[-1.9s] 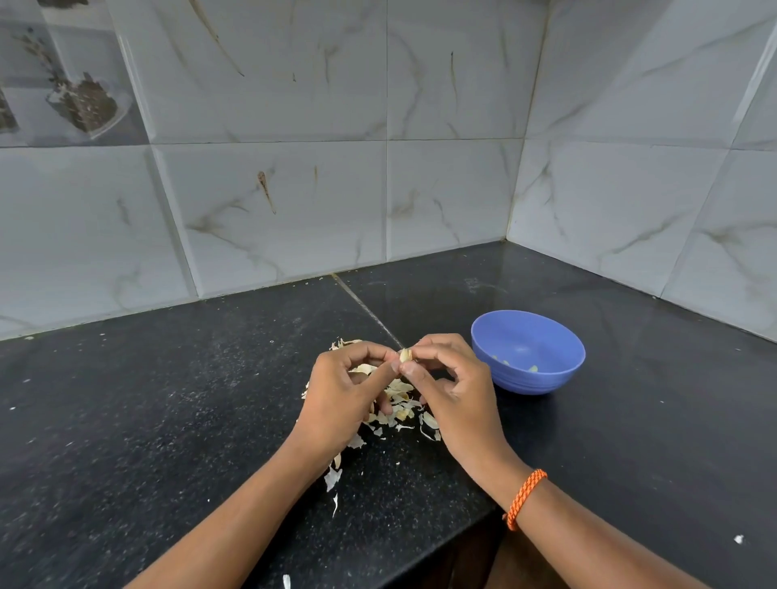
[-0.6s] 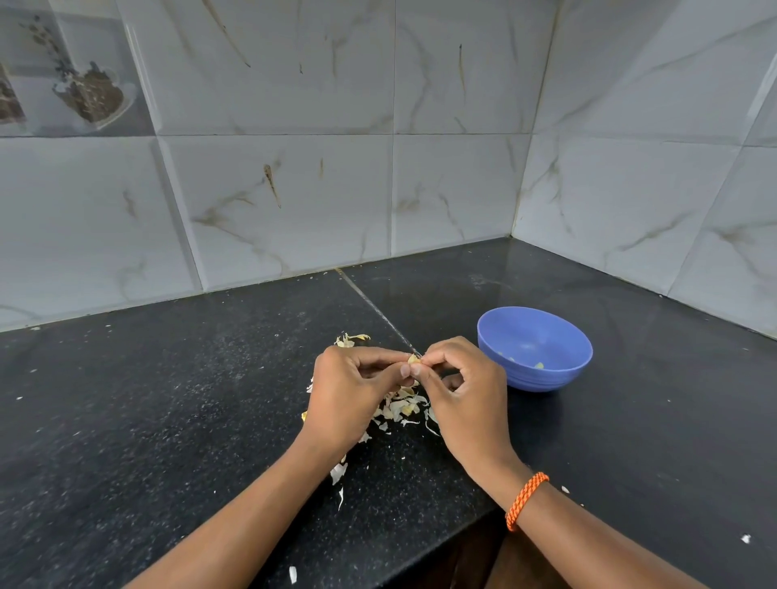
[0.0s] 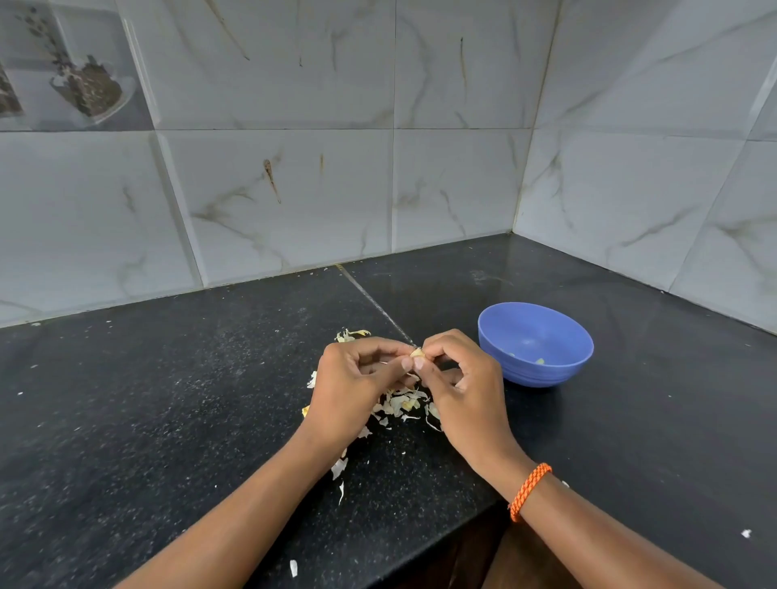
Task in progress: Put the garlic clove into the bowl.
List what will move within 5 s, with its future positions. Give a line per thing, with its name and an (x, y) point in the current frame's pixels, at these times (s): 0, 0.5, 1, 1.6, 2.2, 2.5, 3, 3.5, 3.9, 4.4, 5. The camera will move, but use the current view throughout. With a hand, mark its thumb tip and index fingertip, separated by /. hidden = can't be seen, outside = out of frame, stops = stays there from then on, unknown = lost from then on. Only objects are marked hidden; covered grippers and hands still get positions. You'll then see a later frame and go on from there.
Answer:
small garlic clove: (416, 353) (410, 352) (399, 347) (395, 350) (404, 365) (411, 360) (410, 356) (409, 354) (403, 348) stops
left hand: (410, 358)/(413, 352) (410, 357)/(415, 352) (398, 353)/(400, 345) (401, 359)/(393, 351) (413, 370)/(405, 363) (402, 362)/(402, 362) (405, 362)/(408, 364) (410, 358)/(413, 356) (402, 347)/(407, 347) (403, 352)/(410, 359) (399, 351)/(411, 353)
right hand: (417, 360)/(420, 367) (416, 359)/(418, 359) (433, 352)/(417, 363) (407, 363)/(413, 356) (418, 360)/(413, 355) (424, 357)/(423, 347) (421, 360)/(419, 343) (420, 360)/(420, 339) (430, 349)/(418, 338) (412, 357)/(415, 336) (417, 352)/(414, 348)

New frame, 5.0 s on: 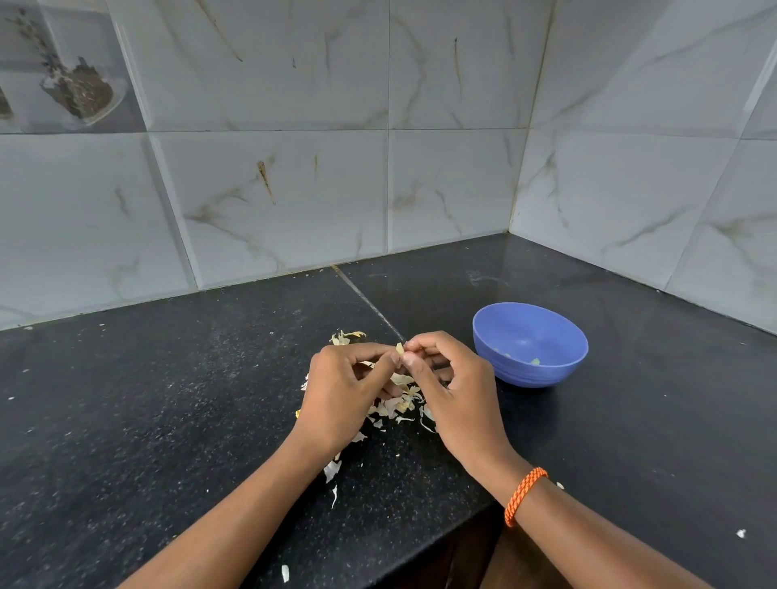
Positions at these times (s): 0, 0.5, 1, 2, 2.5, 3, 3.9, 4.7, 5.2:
small garlic clove: (399, 350) (406, 351) (401, 352) (382, 335) (390, 348) (400, 361) hidden hidden hidden
pile of garlic skins: (392, 402) (392, 402) (392, 402) (392, 402) (392, 402) (392, 402) (392, 402) (305, 393) (341, 394)
left hand: (393, 352)/(404, 354) (399, 355)/(403, 353) (394, 356)/(399, 354) (377, 338)/(390, 337) (390, 357)/(392, 350) (392, 363)/(394, 361) (369, 342)/(370, 361) (330, 341)/(344, 340) (337, 393)/(342, 382)
right hand: (411, 353)/(407, 350) (413, 359)/(411, 353) (410, 358)/(405, 359) (411, 357)/(407, 368) (416, 362)/(401, 334) (410, 359)/(414, 329) (510, 312)/(499, 296) (344, 400)/(337, 400) (394, 365)/(378, 377)

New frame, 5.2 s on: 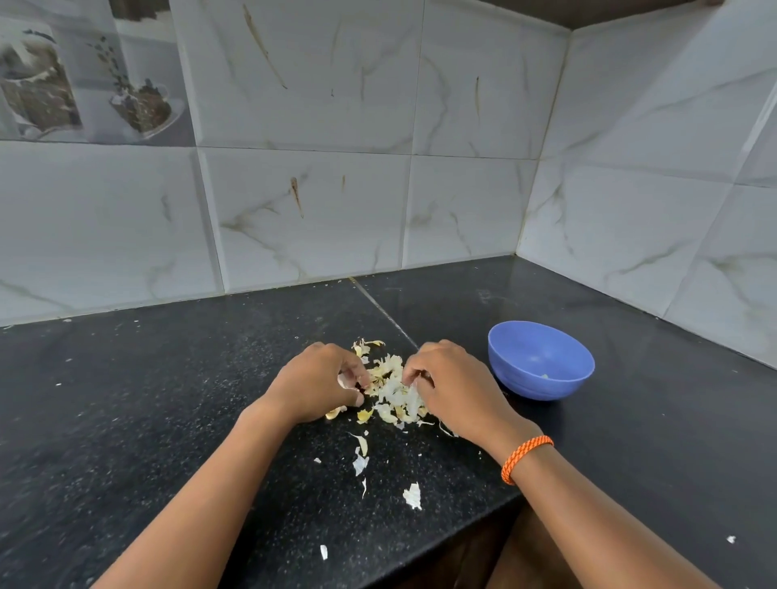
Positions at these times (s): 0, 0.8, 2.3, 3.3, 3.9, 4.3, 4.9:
slender garlic clove: hidden hidden (464, 421) (447, 390) (437, 392) (433, 375) (428, 373)
pile of garlic skins: (386, 391) (378, 378) (410, 399) (408, 398) (409, 398) (420, 401) (420, 401)
left hand: (362, 396)/(367, 386) (359, 382)/(359, 384) (410, 390)/(392, 387) (423, 402)/(430, 400) (404, 372)/(418, 343) (428, 381)/(428, 364) (417, 370)/(422, 377)
right hand: (417, 373)/(401, 383) (366, 414)/(363, 418) (485, 384)/(472, 388) (447, 377)/(439, 386) (446, 388)/(437, 399) (451, 368)/(434, 359) (438, 368)/(432, 349)

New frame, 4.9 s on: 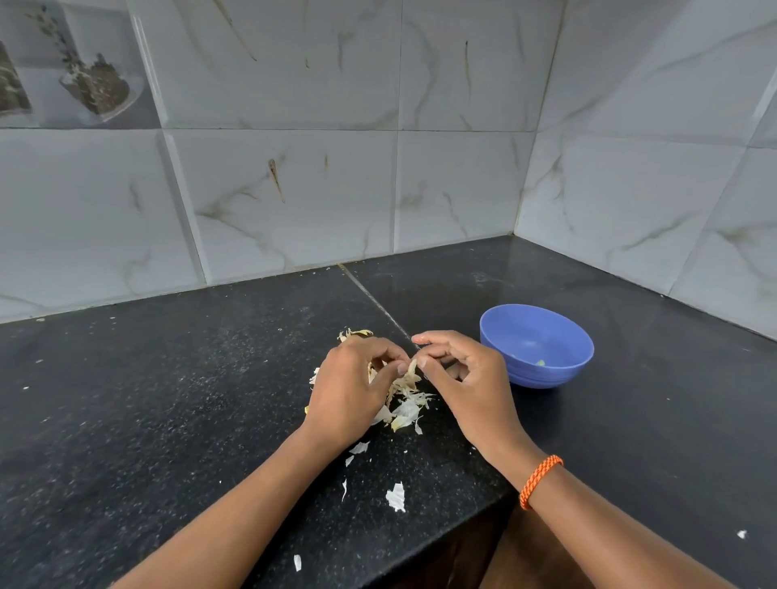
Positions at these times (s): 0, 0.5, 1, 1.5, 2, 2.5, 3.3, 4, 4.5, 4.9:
left hand: (402, 361)/(407, 368) (414, 365)/(414, 358) (408, 361)/(413, 363) (412, 366)/(415, 370) (401, 355)/(406, 359) (394, 359)/(396, 355) (402, 354)/(408, 357) (395, 365)/(399, 367) (395, 364)/(396, 372) (402, 354)/(402, 363)
right hand: (423, 358)/(416, 339) (427, 357)/(418, 349) (429, 357)/(418, 347) (422, 359)/(417, 350) (425, 354)/(423, 337) (428, 353)/(431, 329) (421, 364)/(422, 332) (408, 370)/(406, 356) (408, 372)/(404, 359) (409, 363)/(408, 352)

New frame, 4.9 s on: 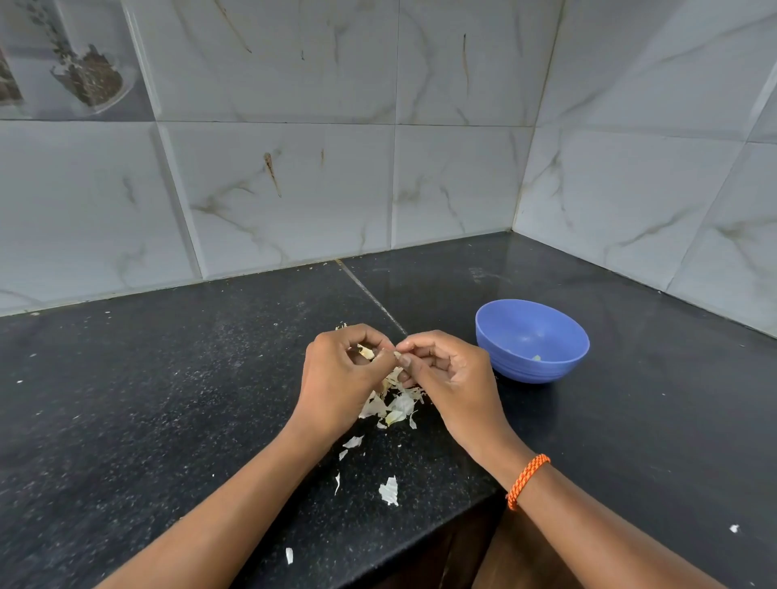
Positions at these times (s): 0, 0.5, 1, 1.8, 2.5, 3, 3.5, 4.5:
slender garlic clove: (398, 357) (403, 356) (408, 353) (406, 350) (412, 348) (408, 350) (420, 365) (418, 357)
left hand: (396, 348)/(395, 357) (394, 348)/(396, 356) (384, 342)/(393, 355) (404, 355)/(399, 362) (394, 347)/(398, 355) (395, 351)/(400, 350) (382, 354)/(380, 335) (417, 363)/(417, 357)
right hand: (403, 357)/(402, 346) (411, 358)/(405, 343) (418, 351)/(413, 345) (418, 352)/(414, 345) (419, 351)/(411, 337) (419, 354)/(415, 345) (425, 361)/(418, 359) (425, 354)/(417, 326)

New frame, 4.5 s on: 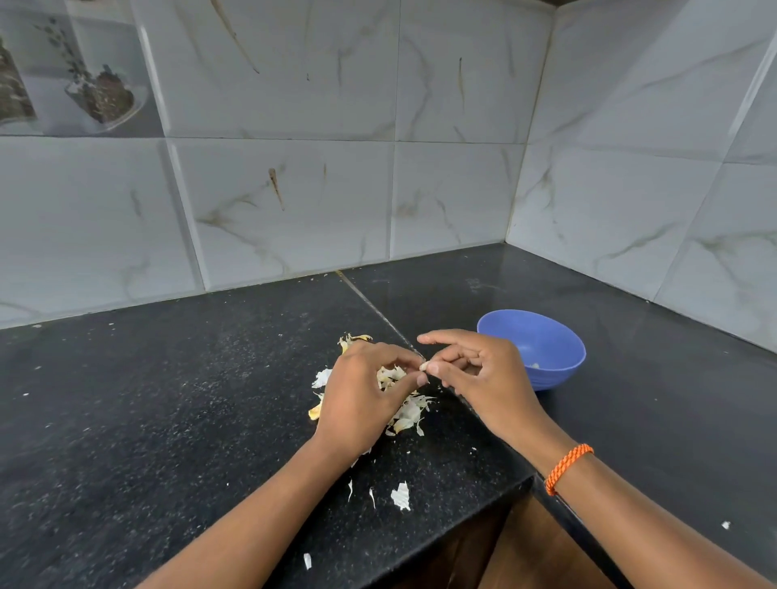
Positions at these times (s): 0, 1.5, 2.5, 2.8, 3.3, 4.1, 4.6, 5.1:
slender garlic clove: (425, 366) (420, 358) (408, 356) (409, 357) (411, 358) (411, 363) (415, 358) (404, 352)
left hand: (424, 372)/(424, 366) (413, 360)/(421, 347) (399, 360)/(405, 351) (404, 361)/(406, 352) (403, 361)/(409, 352) (406, 363)/(407, 359) (409, 362)/(411, 355) (396, 355)/(401, 345)
right hand: (432, 363)/(424, 336) (428, 359)/(429, 334) (440, 348)/(428, 337) (425, 359)/(422, 357) (418, 364)/(419, 360) (419, 362)/(423, 365) (423, 355)/(422, 358) (427, 349)/(429, 364)

